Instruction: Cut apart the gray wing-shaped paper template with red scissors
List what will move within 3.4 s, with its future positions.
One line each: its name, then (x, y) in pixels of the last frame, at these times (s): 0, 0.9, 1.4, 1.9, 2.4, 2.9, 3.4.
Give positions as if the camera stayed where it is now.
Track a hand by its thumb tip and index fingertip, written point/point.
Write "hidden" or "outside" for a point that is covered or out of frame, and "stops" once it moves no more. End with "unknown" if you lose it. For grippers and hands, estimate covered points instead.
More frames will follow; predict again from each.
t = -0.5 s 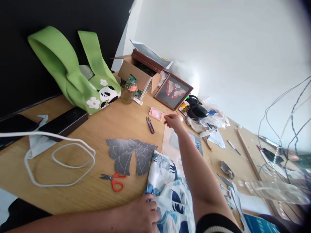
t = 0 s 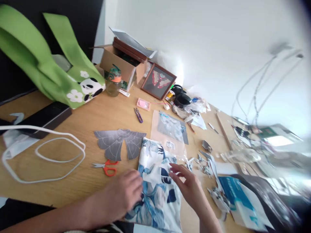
red-handled scissors: (107, 167) (107, 175) (135, 181) (133, 123) (130, 120) stops
blue and white patterned fabric: (156, 186) (156, 186) (156, 186) (156, 186) (160, 190) (161, 211) (161, 183)
left hand: (135, 190)/(138, 187) (107, 181)/(114, 180) (124, 193)/(139, 189) outside/(140, 204) (125, 219)/(141, 210) (138, 205)/(135, 214) (150, 190)/(163, 178)
right hand: (170, 173)/(168, 166) (157, 190)/(166, 175) (134, 180)/(133, 172) (131, 122)/(133, 120) outside/(158, 192) outside (170, 175)/(170, 163)

